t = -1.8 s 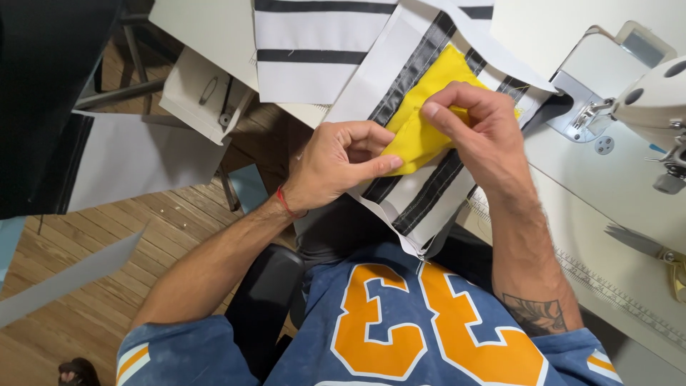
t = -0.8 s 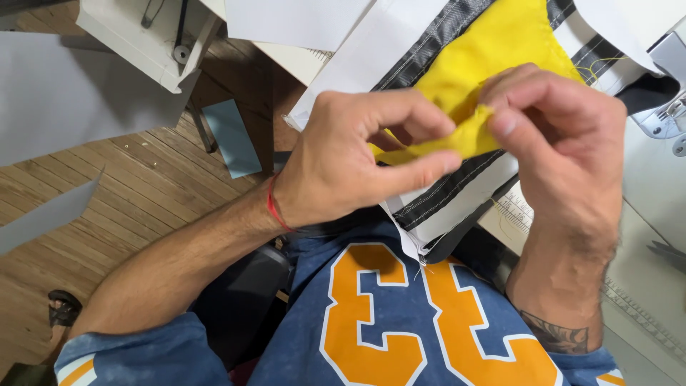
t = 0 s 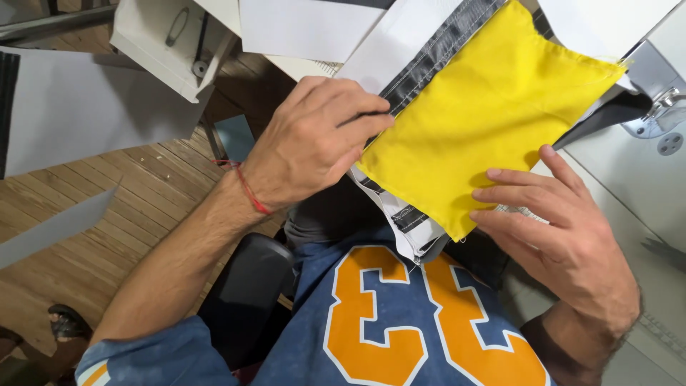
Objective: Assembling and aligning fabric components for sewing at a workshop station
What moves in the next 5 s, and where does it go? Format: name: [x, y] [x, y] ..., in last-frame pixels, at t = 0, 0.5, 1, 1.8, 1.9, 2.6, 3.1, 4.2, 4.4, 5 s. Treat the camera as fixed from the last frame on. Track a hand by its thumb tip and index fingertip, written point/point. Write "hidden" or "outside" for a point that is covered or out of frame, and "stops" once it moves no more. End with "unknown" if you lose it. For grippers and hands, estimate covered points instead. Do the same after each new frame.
striped sewn fabric piece with yellow pocket: [472, 107] [481, 107] [465, 112] [461, 120] [470, 118] [454, 138] [454, 135] [444, 133] [440, 132] [435, 118]
left hand: [364, 133]/[390, 117] [444, 210]/[448, 200] [426, 211]/[417, 203] [436, 203]/[414, 196] [466, 172]/[508, 162] [467, 189]/[504, 96] [495, 168]/[510, 60] [454, 114]/[459, 37] [393, 8]/outside outside
right hand: [482, 225]/[476, 216] [517, 184]/[502, 170] [553, 131]/[548, 104] [548, 70]/[593, 20] [633, 68]/[654, 46] [604, 112]/[653, 75] [610, 64]/[613, 33] [585, 35]/[606, 22] [555, 42]/[578, 8] [551, 17]/outside

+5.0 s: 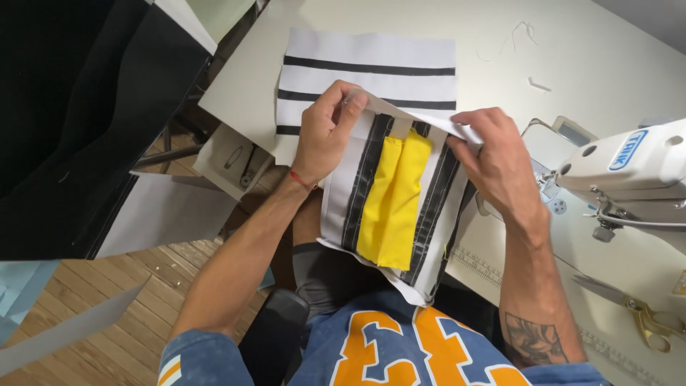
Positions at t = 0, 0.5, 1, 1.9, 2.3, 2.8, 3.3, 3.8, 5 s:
striped sewn fabric piece with yellow pocket: [397, 193] [383, 196] [373, 218] [339, 220] [317, 222] [316, 179] [358, 192] [347, 220] [263, 279]
white panel with three black stripes: [367, 86] [367, 86] [367, 86] [367, 86] [367, 86] [378, 113] [420, 146] [348, 151] [243, 206]
left hand: [360, 94]/[366, 100] [310, 103]/[319, 111] [299, 100]/[313, 106] [346, 167]/[348, 158] [406, 140]/[401, 136] [407, 112]/[397, 108] [401, 95]/[406, 86] [210, 151]/[205, 143] [96, 225]/[102, 217]
right hand: [450, 138]/[452, 120] [464, 145]/[476, 134] [454, 169]/[458, 157] [437, 84]/[469, 74] [433, 80]/[444, 68] [409, 85]/[409, 85] [398, 159]/[413, 117] [447, 175]/[470, 143] [360, 216]/[351, 224]

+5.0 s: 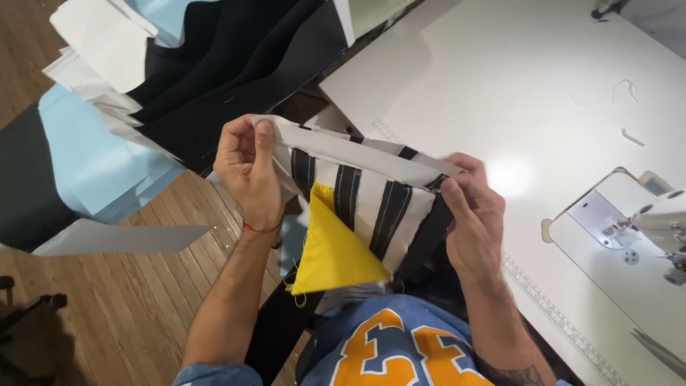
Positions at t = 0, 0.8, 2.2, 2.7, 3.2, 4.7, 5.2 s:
striped sewn fabric piece with yellow pocket: [354, 204] [323, 208] [305, 213] [397, 258] [540, 330] [326, 161] [336, 156]
white panel with three black stripes: [359, 142] [317, 137] [287, 146] [252, 152] hidden [464, 105] [464, 105]
left hand: [264, 119]/[264, 118] [232, 139]/[234, 138] [217, 155]/[218, 153] [271, 146]/[271, 109] unknown
right hand: [444, 180]/[434, 187] [408, 182]/[395, 183] [349, 234]/[349, 202] unknown

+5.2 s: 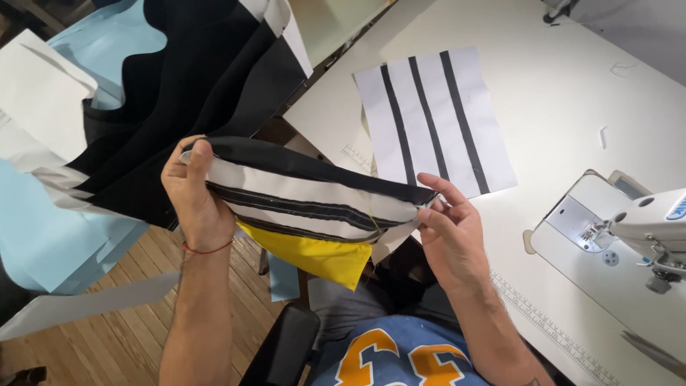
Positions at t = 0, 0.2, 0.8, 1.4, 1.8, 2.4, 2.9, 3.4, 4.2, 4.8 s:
striped sewn fabric piece with yellow pocket: [311, 204] [316, 210] [342, 222] [408, 228] [433, 239] [364, 251] [358, 271] [374, 290] [357, 312] [355, 311]
left hand: [202, 142]/[209, 149] [209, 134]/[218, 147] [242, 135]/[257, 140] [272, 231]/[273, 190] [273, 200]/[290, 185] [382, 265]/[369, 246] [342, 258]/[336, 240] [272, 228]/[288, 213] [323, 233]/[338, 231] [314, 223]/[327, 219]
right hand: [420, 219]/[423, 183] [414, 247]/[407, 198] [441, 293]/[444, 281] [525, 192]/[508, 184] [575, 212]/[560, 195] [398, 257]/[399, 253] [379, 282]/[366, 250] [310, 312]/[292, 286] [331, 229]/[339, 226] [344, 234]/[338, 212]

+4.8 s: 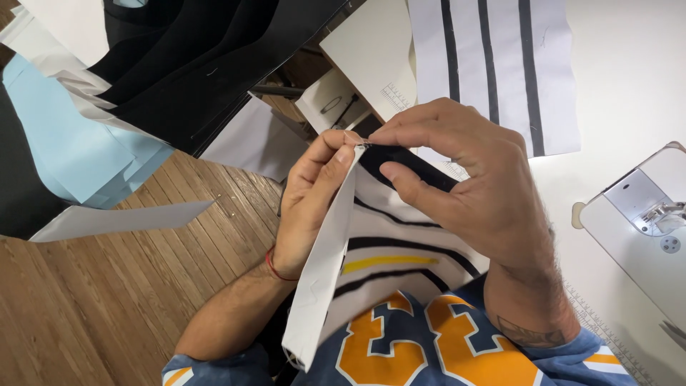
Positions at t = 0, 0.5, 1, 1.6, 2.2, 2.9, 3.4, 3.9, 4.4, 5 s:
striped sewn fabric piece with yellow pocket: [381, 252] [376, 218] [387, 234] [420, 196] [544, 244] [504, 247] [493, 248] [488, 254] [473, 222] [479, 221]
left hand: [345, 151]/[359, 149] [375, 187]/[374, 173] [400, 221]/[391, 208] [459, 248]/[448, 231] [541, 241]/[549, 217] [509, 249]/[509, 235] [493, 240]/[498, 233] [499, 254]/[508, 237] [513, 263]/[516, 246] [513, 275]/[526, 269]
right hand: [380, 166]/[376, 140] [390, 185]/[393, 162] [407, 217]/[414, 206] [453, 277]/[462, 213] [545, 268]/[578, 192] [514, 266]/[527, 229] [522, 237]/[515, 219] [525, 254]/[522, 239] [532, 252]/[526, 240] [546, 259]/[536, 254]

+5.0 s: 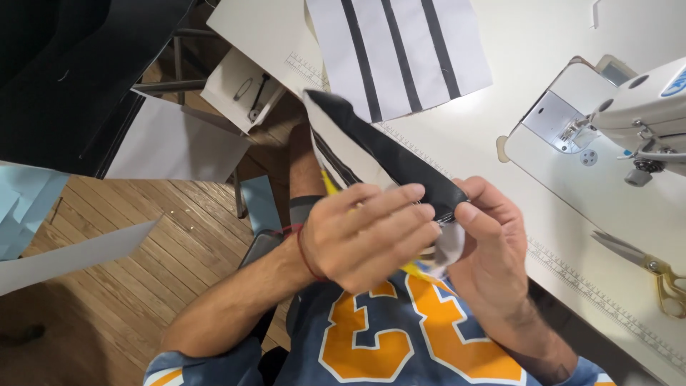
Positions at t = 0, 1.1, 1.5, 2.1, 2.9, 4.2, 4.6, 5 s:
striped sewn fabric piece with yellow pocket: [386, 182] [390, 209] [369, 211] [369, 203] [328, 222] [373, 173] [495, 159] [536, 185]
left hand: [416, 232]/[433, 222] [407, 216]/[403, 201] [383, 219]/[377, 220] [384, 216]/[381, 208] [295, 182]/[290, 157] [450, 46]/[429, 50] [556, 74]/[519, 69] [637, 155]/[562, 122]
right hand: [461, 205]/[453, 202] [434, 208]/[430, 199] [396, 222]/[406, 209] [397, 214]/[419, 210] [336, 170]/[340, 152] [481, 149]/[475, 132] [585, 172]/[556, 106] [515, 238]/[553, 158]

